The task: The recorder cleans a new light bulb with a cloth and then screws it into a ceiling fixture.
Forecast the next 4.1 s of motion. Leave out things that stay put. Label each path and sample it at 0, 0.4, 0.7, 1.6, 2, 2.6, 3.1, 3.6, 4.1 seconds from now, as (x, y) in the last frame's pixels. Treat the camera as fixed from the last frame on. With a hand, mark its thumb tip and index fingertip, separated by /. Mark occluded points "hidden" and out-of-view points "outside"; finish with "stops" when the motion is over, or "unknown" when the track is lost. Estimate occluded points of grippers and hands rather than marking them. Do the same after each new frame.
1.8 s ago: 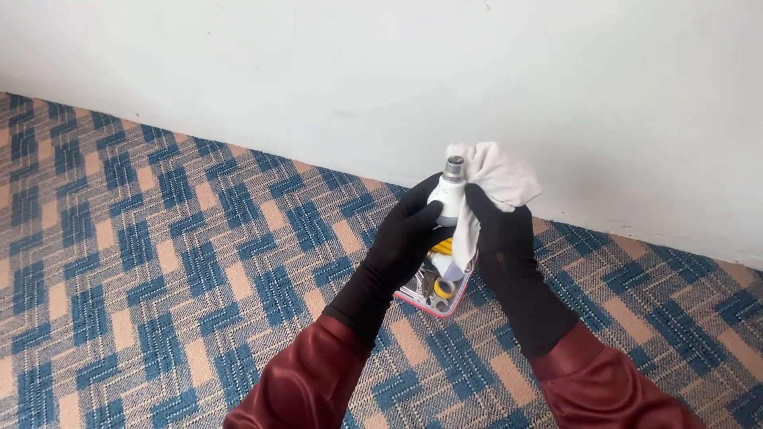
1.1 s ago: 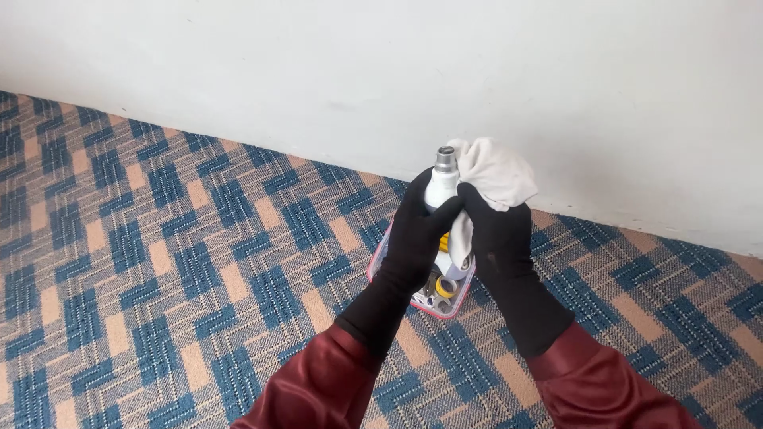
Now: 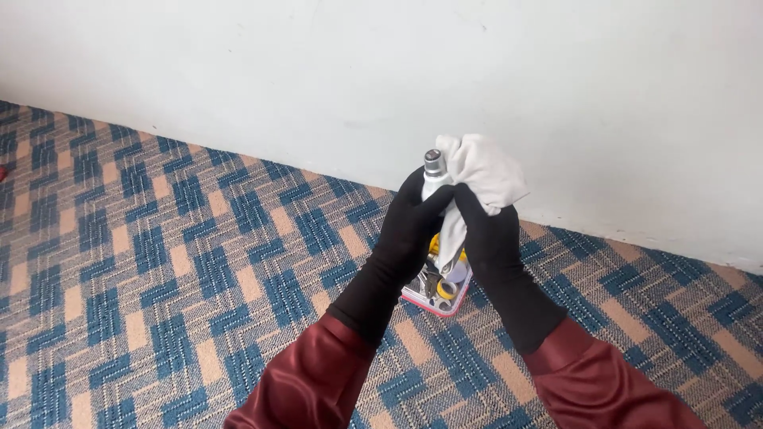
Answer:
white light bulb: (435, 180) (410, 179) (433, 192) (442, 185) (434, 177) (457, 190) (451, 180) stops
white cloth: (479, 179) (457, 204) (460, 225) (479, 175) (474, 178) (497, 179) (494, 181) stops
left hand: (448, 191)/(453, 169) (419, 185)/(412, 160) (435, 189)/(438, 173) (448, 190)/(456, 171) (451, 186)/(438, 160) (470, 204)/(462, 176) (459, 195)/(456, 166) stops
right hand: (459, 199)/(464, 185) (450, 219)/(444, 197) (442, 218)/(435, 206) (460, 186)/(460, 184) (463, 185)/(454, 188) (485, 181)/(470, 178) (482, 185)/(472, 184) (484, 184)/(473, 179) (487, 190)/(475, 177)

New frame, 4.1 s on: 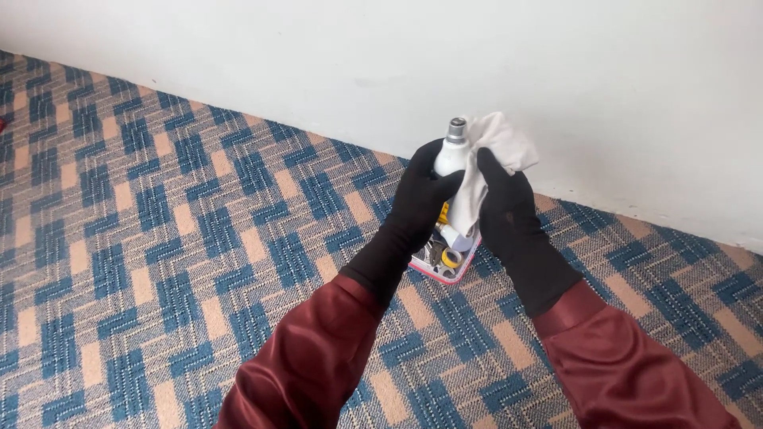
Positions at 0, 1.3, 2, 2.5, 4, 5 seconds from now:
white light bulb: (452, 154) (391, 131) (340, 80) (324, 23) (136, 64) (251, 154)
white cloth: (492, 154) (434, 143) (415, 118) (415, 76) (231, 87) (296, 149)
left hand: (462, 176)/(454, 146) (397, 149)/(395, 120) (346, 98)/(348, 69) (330, 31)/(338, 18) (178, 69)/(123, 49) (291, 136)/(219, 150)
right hand: (488, 168)/(477, 155) (444, 131)/(430, 123) (397, 118)/(388, 122) (391, 67)/(389, 76) (220, 54)/(206, 69) (278, 118)/(253, 114)

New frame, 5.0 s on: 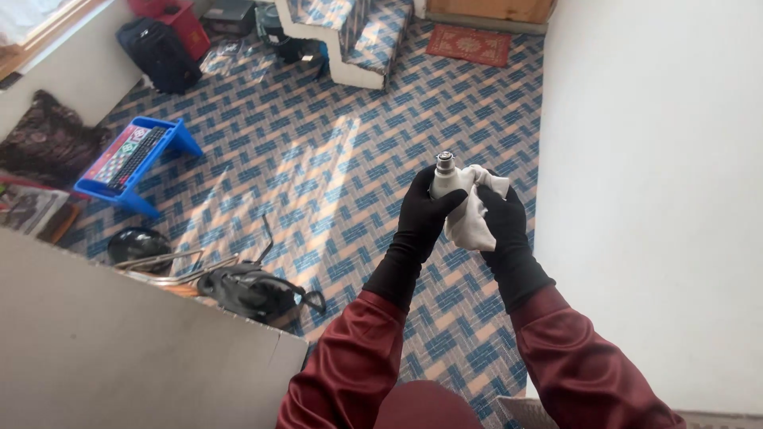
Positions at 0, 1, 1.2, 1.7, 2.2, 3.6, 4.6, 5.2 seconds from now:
white light bulb: (447, 181) (401, 263) (407, 280) (420, 353) outside outside outside hidden
white cloth: (473, 207) (439, 291) (454, 305) (478, 341) outside outside hidden hidden
left hand: (462, 194)/(445, 169) (420, 278)/(398, 247) (430, 297)/(404, 267) (450, 363)/(419, 332) outside/(401, 423) outside outside unknown
right hand: (483, 189)/(483, 178) (438, 258)/(434, 237) (447, 267)/(441, 247) (458, 296)/(451, 279) (461, 401)/(443, 366) outside unknown

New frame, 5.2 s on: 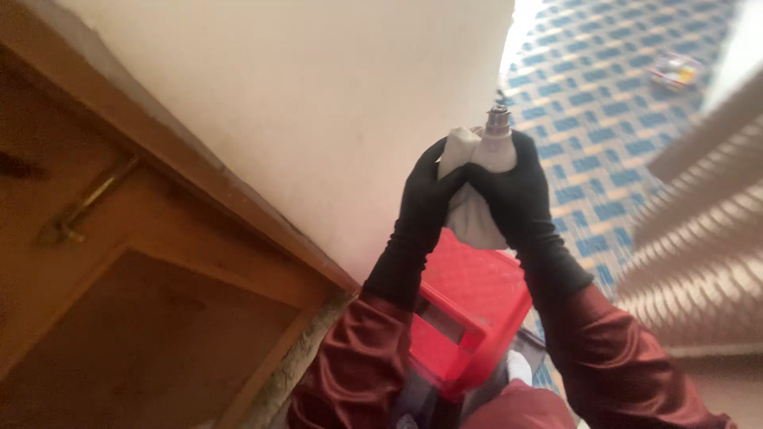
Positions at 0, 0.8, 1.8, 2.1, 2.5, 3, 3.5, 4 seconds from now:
white light bulb: (495, 145) (521, 149) (546, 142) (548, 129) (567, 120) (555, 127) (555, 134) (558, 125)
white cloth: (467, 194) (465, 192) (492, 144) (495, 133) (495, 127) (500, 145) (500, 167) (481, 190)
left hand: (466, 169)/(458, 138) (479, 162)/(496, 158) (490, 136)/(490, 126) (493, 124)/(499, 123) (491, 116)/(495, 111) (498, 135)/(503, 133) (491, 147)/(495, 150) (505, 141)/(494, 120)
right hand: (465, 168)/(488, 135) (494, 155)/(527, 141) (530, 146)/(542, 141) (523, 137)/(555, 124) (537, 125)/(566, 116) (534, 127)/(556, 127) (533, 136)/(556, 133) (536, 128)/(561, 123)

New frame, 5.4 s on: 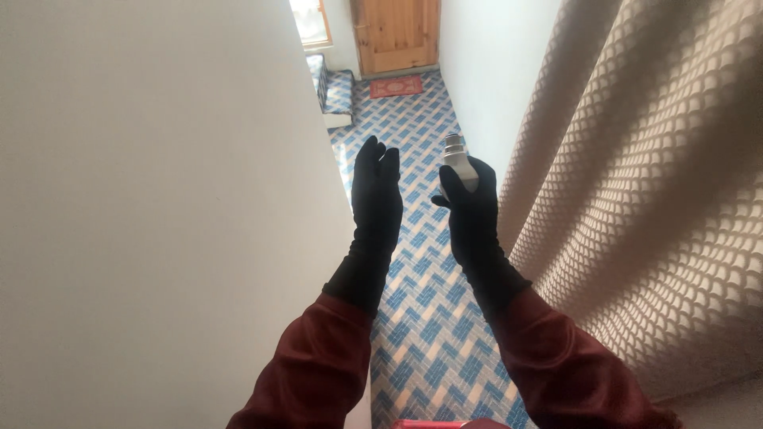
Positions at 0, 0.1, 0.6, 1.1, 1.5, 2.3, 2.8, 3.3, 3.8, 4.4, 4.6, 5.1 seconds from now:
white light bulb: (459, 164) (460, 153) (510, 106) (590, 50) outside outside outside outside hidden hidden hidden hidden
left hand: (392, 152)/(373, 137) (392, 141)/(373, 126) (450, 95)/(431, 78) (532, 24)/(511, 2) outside outside outside outside unknown
right hand: (444, 171)/(457, 154) (449, 159)/(462, 145) (491, 117)/(507, 100) (573, 65)/(596, 43) outside outside outside outside unknown

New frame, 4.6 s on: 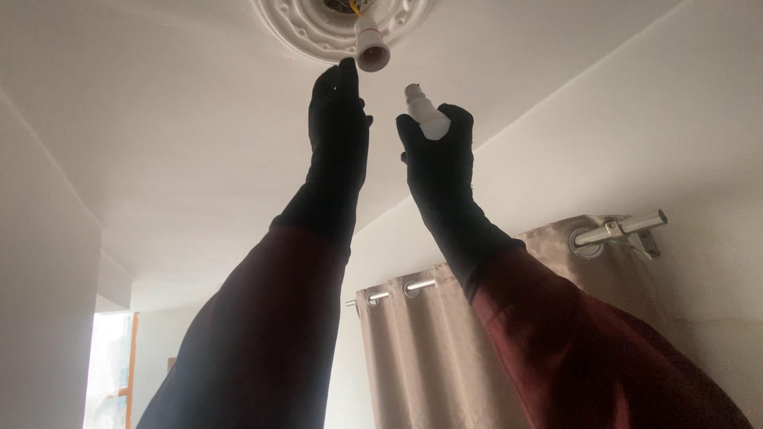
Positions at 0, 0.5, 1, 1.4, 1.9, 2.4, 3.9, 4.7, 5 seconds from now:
white light bulb: (427, 114) (420, 120) (423, 114) (428, 102) (435, 103) (425, 102) (436, 112) (433, 133) (423, 129)
white bulb socket: (371, 46) (376, 58) (377, 58) (385, 53) (388, 57) (389, 54) (416, 79) (409, 96) (402, 89)
left hand: (348, 63)/(346, 66) (364, 24)/(350, 29) (379, 39)/(379, 35) (384, 29)/(383, 27) (389, 35)/(375, 41) (387, 35)/(390, 38) (431, 89)/(422, 77) (421, 89)/(424, 99) (392, 102)/(398, 102)
right hand: (402, 120)/(435, 114) (401, 140)/(437, 115) (399, 124)/(435, 104) (399, 116)/(440, 93) (406, 121)/(454, 90) (401, 122)/(446, 88) (423, 101)/(421, 110) (396, 116)/(404, 112) (412, 143)/(419, 128)

